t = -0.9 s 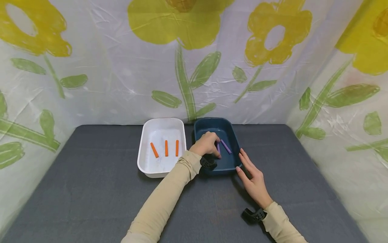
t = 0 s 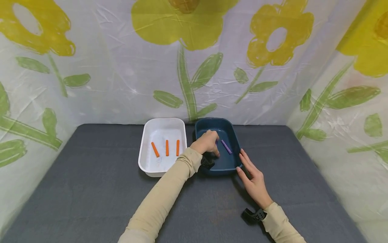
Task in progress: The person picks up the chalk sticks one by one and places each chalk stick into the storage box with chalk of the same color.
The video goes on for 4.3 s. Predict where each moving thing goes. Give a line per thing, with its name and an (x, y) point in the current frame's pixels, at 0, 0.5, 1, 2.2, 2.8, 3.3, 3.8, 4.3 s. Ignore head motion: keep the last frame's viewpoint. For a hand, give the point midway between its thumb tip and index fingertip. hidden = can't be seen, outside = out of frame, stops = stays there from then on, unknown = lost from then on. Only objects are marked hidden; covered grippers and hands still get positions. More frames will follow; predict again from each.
left hand: (216, 147) (220, 141) (213, 152) (163, 196) (150, 205) (144, 209) stops

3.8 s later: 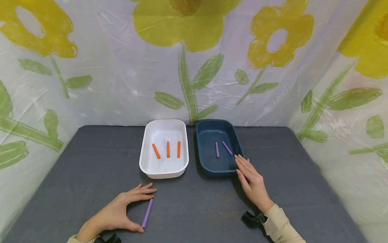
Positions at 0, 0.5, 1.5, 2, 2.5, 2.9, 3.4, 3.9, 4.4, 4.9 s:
purple chalk stick: (147, 213) (148, 211) (149, 206) (153, 207) (157, 203) (162, 191) (171, 179) (182, 168) (193, 155) (202, 146)
left hand: (146, 211) (146, 210) (148, 205) (153, 205) (157, 201) (162, 190) (170, 178) (182, 167) (192, 153) (201, 145)

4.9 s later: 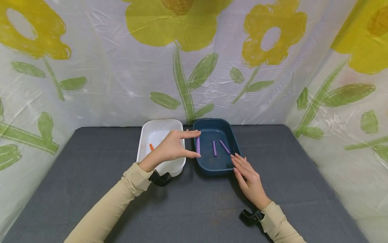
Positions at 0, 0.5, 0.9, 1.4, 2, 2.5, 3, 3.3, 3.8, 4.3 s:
purple chalk stick: (198, 145) (205, 136) (207, 132) (209, 136) (208, 139) (207, 142) hidden hidden hidden hidden
left hand: (197, 144) (204, 135) (205, 131) (208, 136) (207, 138) (206, 141) (206, 147) stops

